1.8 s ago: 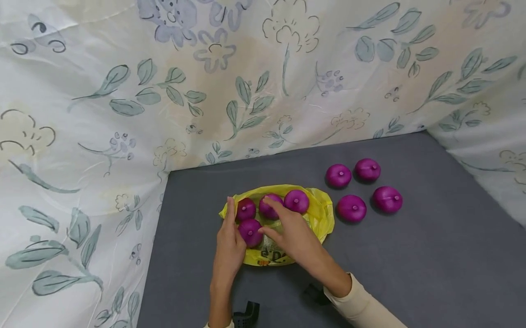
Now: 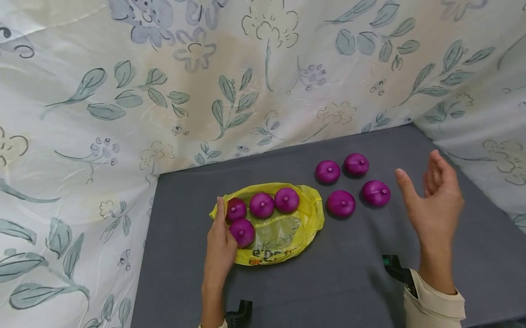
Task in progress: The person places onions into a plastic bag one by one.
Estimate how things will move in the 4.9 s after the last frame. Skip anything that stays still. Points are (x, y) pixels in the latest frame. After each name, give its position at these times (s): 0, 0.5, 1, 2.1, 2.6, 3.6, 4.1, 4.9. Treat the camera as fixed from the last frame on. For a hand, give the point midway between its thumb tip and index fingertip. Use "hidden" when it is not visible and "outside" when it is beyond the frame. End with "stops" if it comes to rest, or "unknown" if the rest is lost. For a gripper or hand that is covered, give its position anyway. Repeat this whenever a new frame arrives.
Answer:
purple onion: (376, 193) (376, 193) (376, 193) (375, 193) (378, 193) (373, 176) (333, 182) (287, 200)
right hand: (420, 163) (412, 173) (395, 179) (381, 189) (383, 189) (376, 172) (334, 181) (286, 202)

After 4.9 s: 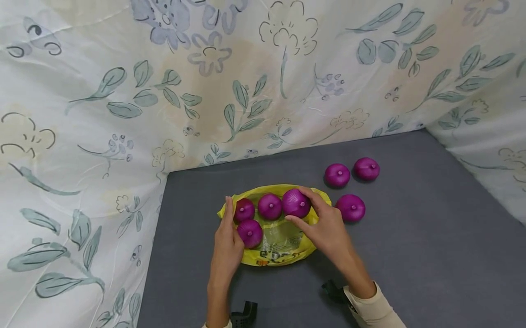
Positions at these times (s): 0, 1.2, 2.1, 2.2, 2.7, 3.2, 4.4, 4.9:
purple onion: (297, 203) (273, 230) stops
right hand: (296, 205) (271, 231) (272, 227) (274, 225) (286, 215) (322, 195) (383, 177) (392, 173)

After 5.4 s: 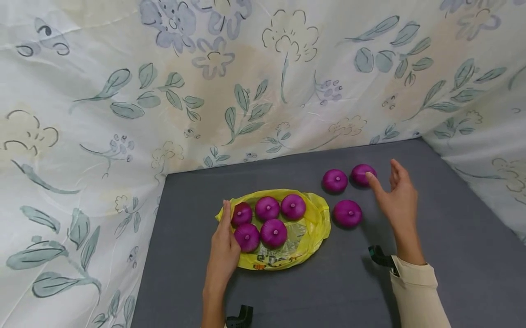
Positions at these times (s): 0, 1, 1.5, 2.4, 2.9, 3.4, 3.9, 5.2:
purple onion: (362, 176) (363, 175) (364, 175) (365, 163) (347, 163) (324, 180) (311, 202) (300, 222)
right hand: (385, 166) (371, 170) (369, 172) (369, 161) (349, 163) (328, 181) (314, 204) (300, 224)

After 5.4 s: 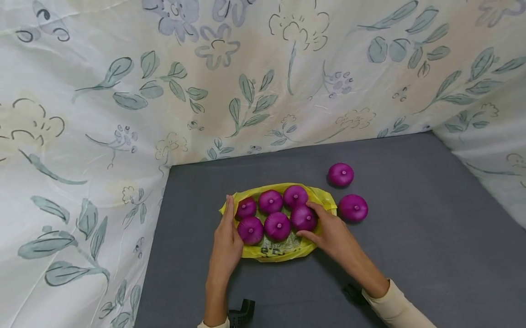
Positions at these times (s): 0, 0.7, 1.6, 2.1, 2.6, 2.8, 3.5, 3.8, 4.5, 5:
purple onion: (353, 208) (353, 208) (353, 208) (353, 208) (353, 208) (353, 208) (353, 208) (348, 207) (347, 208) (343, 199)
right hand: (304, 219) (305, 217) (352, 194) (390, 186) (402, 187) (389, 192) (358, 204) (355, 203) (353, 205) (347, 197)

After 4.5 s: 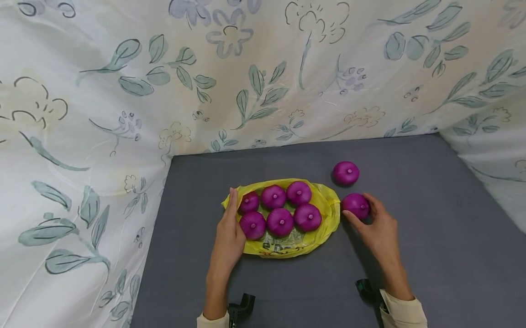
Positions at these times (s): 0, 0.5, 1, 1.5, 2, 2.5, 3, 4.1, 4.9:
purple onion: (355, 207) (351, 198) (313, 203) (278, 226) (268, 238) (266, 245) (267, 250) stops
right hand: (358, 204) (353, 196) (315, 204) (274, 230) (265, 241) (262, 249) (263, 253) (284, 228) (356, 175)

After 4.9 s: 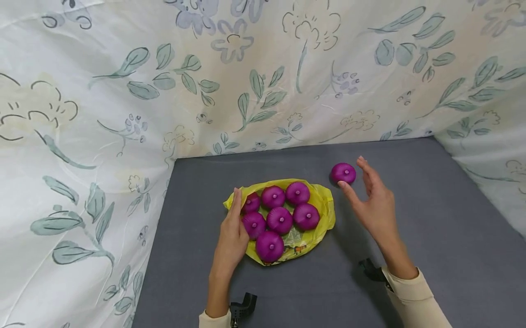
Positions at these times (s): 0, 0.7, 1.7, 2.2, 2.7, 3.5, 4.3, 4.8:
purple onion: (343, 174) (343, 174) (343, 177) (342, 176) (343, 173) (329, 171) (309, 197) (304, 215)
right hand: (351, 174) (364, 162) (347, 172) (346, 174) (347, 171) (332, 170) (311, 200) (305, 217)

